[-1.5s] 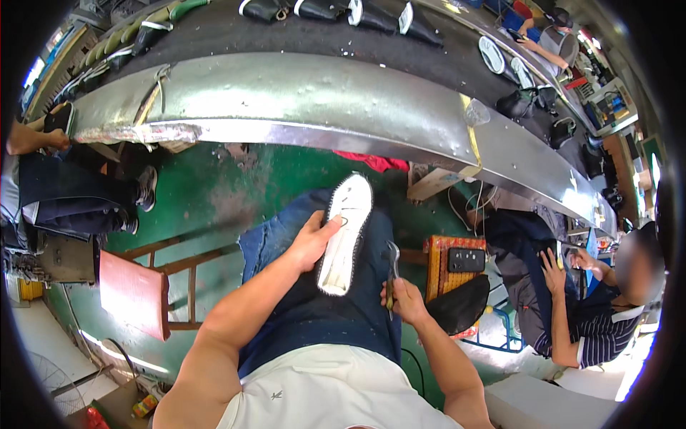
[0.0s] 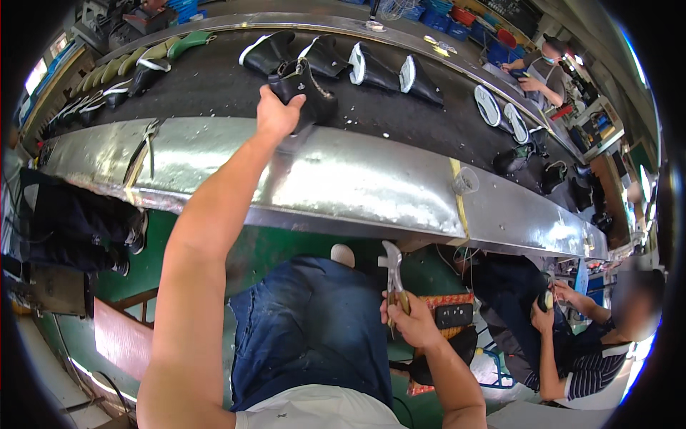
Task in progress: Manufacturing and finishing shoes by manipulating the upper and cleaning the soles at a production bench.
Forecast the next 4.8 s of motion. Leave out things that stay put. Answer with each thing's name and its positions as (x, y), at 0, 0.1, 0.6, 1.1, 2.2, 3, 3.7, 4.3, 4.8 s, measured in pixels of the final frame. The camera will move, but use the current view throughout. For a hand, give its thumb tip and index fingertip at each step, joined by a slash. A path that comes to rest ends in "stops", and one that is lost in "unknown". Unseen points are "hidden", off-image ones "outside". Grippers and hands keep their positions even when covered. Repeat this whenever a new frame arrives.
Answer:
metal lasting pliers: (393, 277) (405, 251) (401, 103) (420, 97) (339, 217) (391, 226) (388, 235) (376, 291) (304, 313)
black ankle boot with rope loop: (302, 94) (313, 84) (358, 126) stops
black ankle boot with insole marked S: (421, 80) (421, 80) (421, 80) (419, 74) (366, 168) (353, 161) (347, 160) (324, 253) (285, 306)
left hand: (302, 97)/(271, 90) (299, 95)/(282, 73) (255, 116)/(244, 113) (255, 123)/(250, 128) (374, 126)/(342, 142) (353, 142)/(348, 139) (362, 127)/(342, 134) (300, 196)/(320, 213) (262, 271)/(266, 273)
right hand: (387, 309)/(383, 300) (398, 281)/(392, 272) (397, 105)/(394, 110) (412, 95)/(411, 98) (334, 240)/(327, 235) (394, 259)/(398, 246) (397, 269)/(398, 261) (367, 320)/(385, 302) (329, 320)/(330, 311)

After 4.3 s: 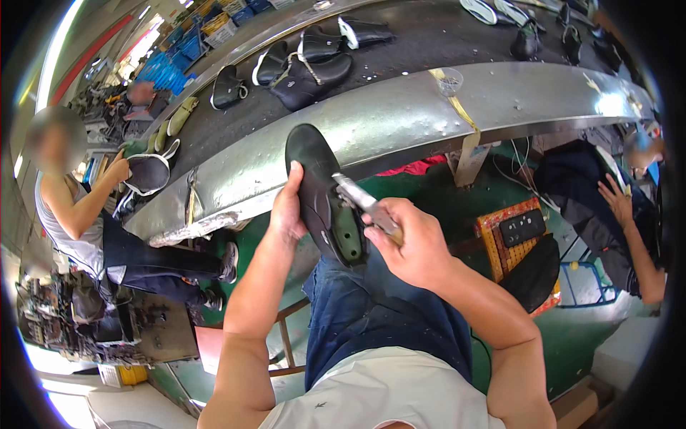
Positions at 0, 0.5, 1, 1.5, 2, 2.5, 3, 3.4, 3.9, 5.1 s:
metal lasting pliers: (367, 206) (341, 259) (426, 261) (410, 235) (427, 262) (396, 273) (401, 259) (382, 170) (404, 261) (391, 239)
black ankle boot with insole marked S: (325, 195) (328, 260) (328, 267) (375, 266) (358, 283) (359, 281) (371, 287) (361, 279) (370, 278) (368, 279)
left hand: (294, 162)/(326, 170) (305, 239)/(318, 243) (327, 252)/(318, 251) (367, 282)/(340, 234) (369, 261)/(365, 230) (368, 260)/(366, 230) (388, 264)/(383, 226) (374, 268)/(374, 227) (379, 250)/(375, 228) (378, 256)/(370, 230)
right hand: (372, 237)/(380, 214) (367, 260)/(362, 250) (429, 283)/(426, 290) (389, 274)/(388, 247) (420, 291)/(419, 280) (393, 288)/(388, 293) (406, 279)/(409, 279) (387, 209)/(384, 205) (401, 280)/(401, 281) (394, 259)/(407, 263)

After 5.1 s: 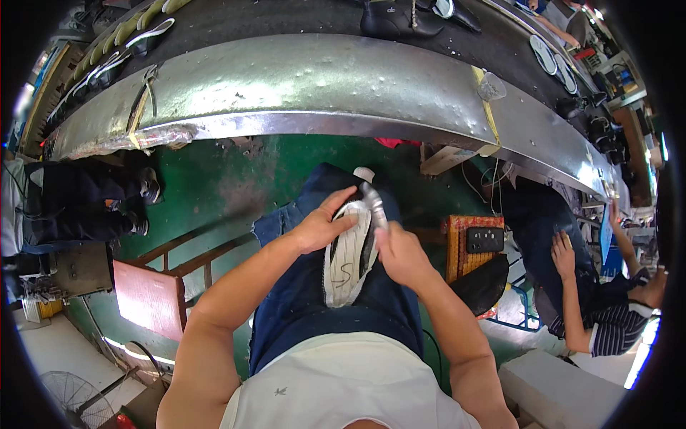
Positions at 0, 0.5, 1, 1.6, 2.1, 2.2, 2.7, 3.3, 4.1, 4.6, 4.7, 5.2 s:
metal lasting pliers: (376, 210) (383, 271) (374, 270) (370, 261) (372, 239) (379, 246) (374, 218) (371, 232) (422, 266) (401, 273) (402, 273) (401, 267)
black ankle boot with insole marked S: (349, 251) (356, 249) (365, 244) (361, 244) (358, 237) (359, 239) (360, 242) (359, 240) (368, 225) (382, 248) stops
left hand: (354, 224)/(351, 192) (340, 261)/(339, 224) (354, 281)/(336, 234) (335, 239)/(343, 235) (336, 234)/(335, 224) (343, 239)/(337, 220) (353, 251)/(351, 220) (348, 262)/(335, 233) (377, 228)/(366, 161) (364, 262)/(364, 245) (365, 263)/(364, 247) (364, 250)/(359, 227)
right hand: (376, 234)/(383, 241) (393, 291)/(389, 268) (389, 287)/(389, 275) (384, 279)/(387, 268) (382, 261)/(389, 246) (383, 261)/(391, 249) (381, 228)/(390, 227) (378, 251)/(389, 251) (415, 287)/(410, 280) (413, 302)/(412, 275) (414, 299)/(413, 269) (423, 285)/(426, 275)

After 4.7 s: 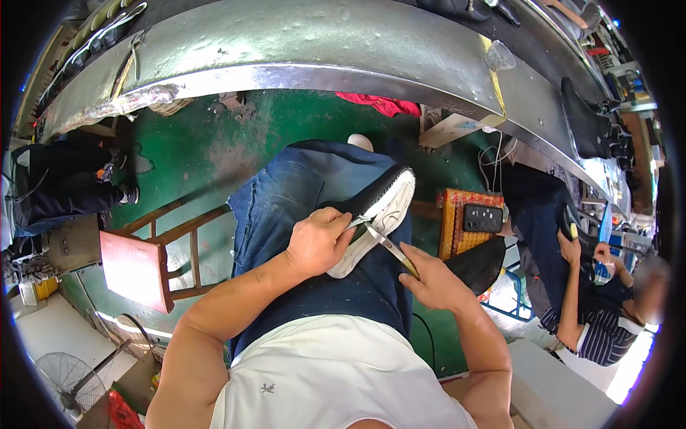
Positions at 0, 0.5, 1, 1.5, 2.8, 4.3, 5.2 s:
metal lasting pliers: (390, 247) (390, 240) (392, 242) (400, 243) (391, 184) (372, 261) (410, 244)
left hand: (350, 232)/(350, 216) (351, 219)/(347, 194) (364, 245)/(360, 186) (371, 238)/(362, 185) (363, 219)/(365, 183) (367, 222)/(347, 178) (373, 201)/(355, 177)
right hand: (402, 276)/(404, 243) (413, 261)/(417, 251) (405, 250)/(406, 236) (405, 262)/(404, 243) (394, 209)/(401, 218) (380, 277)/(391, 271) (413, 255)/(402, 261)

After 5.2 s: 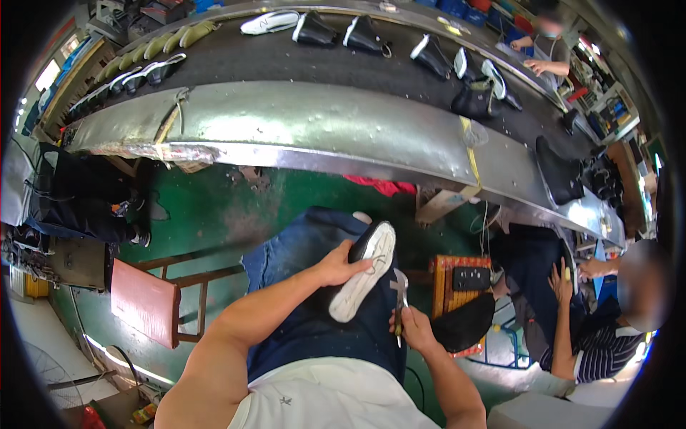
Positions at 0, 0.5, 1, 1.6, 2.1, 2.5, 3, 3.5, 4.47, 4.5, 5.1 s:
metal lasting pliers: (400, 300) (421, 199) (430, 150) (420, 150) (427, 132) (425, 138) (353, 246) (375, 246) (369, 260) (369, 260) (371, 250)
black ankle boot with insole marked S: (361, 270) (297, 64) (258, 42) (264, 51) stops
black ankle boot with white insole: (315, 30) (315, 30) (315, 30) (334, 33) (341, 75) (325, 120) (328, 262) (333, 272) (343, 270) stops
left hand: (368, 263)/(354, 245) (304, 68)/(286, 48) (281, 53)/(275, 47) (311, 30)/(309, 36) (317, 119)/(326, 61) (311, 149)/(300, 103) (334, 284)/(315, 223) (332, 249)/(336, 221) (346, 241)/(353, 225) (347, 241)/(354, 225) (350, 247)/(350, 225)
right hand: (403, 309)/(393, 316) (422, 215)/(434, 198) (432, 163)/(443, 148) (423, 162)/(434, 144) (426, 148)/(441, 137) (421, 159)/(438, 149) (331, 279)/(349, 257) (362, 275)/(367, 270) (363, 280)/(367, 282) (363, 279)/(368, 280) (369, 271)/(377, 281)

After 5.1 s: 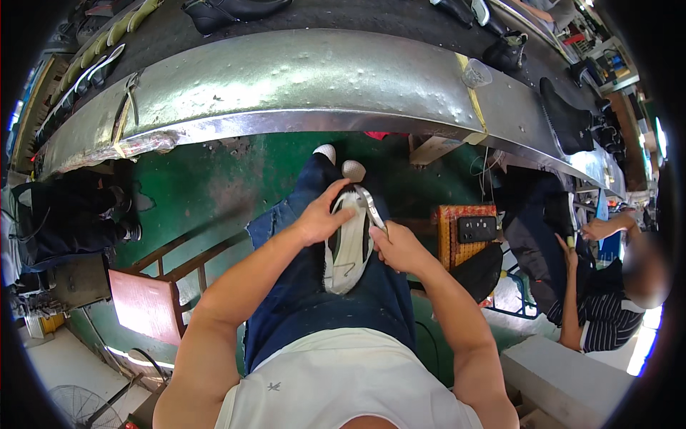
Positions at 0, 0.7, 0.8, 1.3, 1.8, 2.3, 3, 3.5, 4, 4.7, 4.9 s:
metal lasting pliers: (372, 211) (371, 267) (369, 264) (362, 252) (366, 233) (385, 238) (366, 247) (412, 257) (390, 266) (377, 248) (386, 236)
black ankle boot with white insole: (347, 240) (358, 235) (364, 234) (353, 229) (351, 227) (349, 230) (351, 235) (353, 225) (364, 241) stops
left hand: (349, 210)/(345, 185) (342, 276)/(325, 228) (345, 276)/(327, 230) (318, 226)/(333, 230) (329, 232)/(324, 219) (345, 247)/(349, 221) (345, 273)/(321, 229) (355, 230)/(348, 175) (341, 228)/(352, 222) (351, 240)/(337, 213) (353, 242)/(337, 213)
right hand: (373, 236)/(382, 244) (392, 284)/(389, 254) (394, 277)/(387, 248) (381, 266)/(381, 255) (386, 247)/(383, 228) (395, 255)/(402, 250) (378, 264)/(385, 268) (409, 274)/(404, 273) (402, 289)/(401, 263) (390, 264)/(394, 254) (396, 255)/(398, 247)

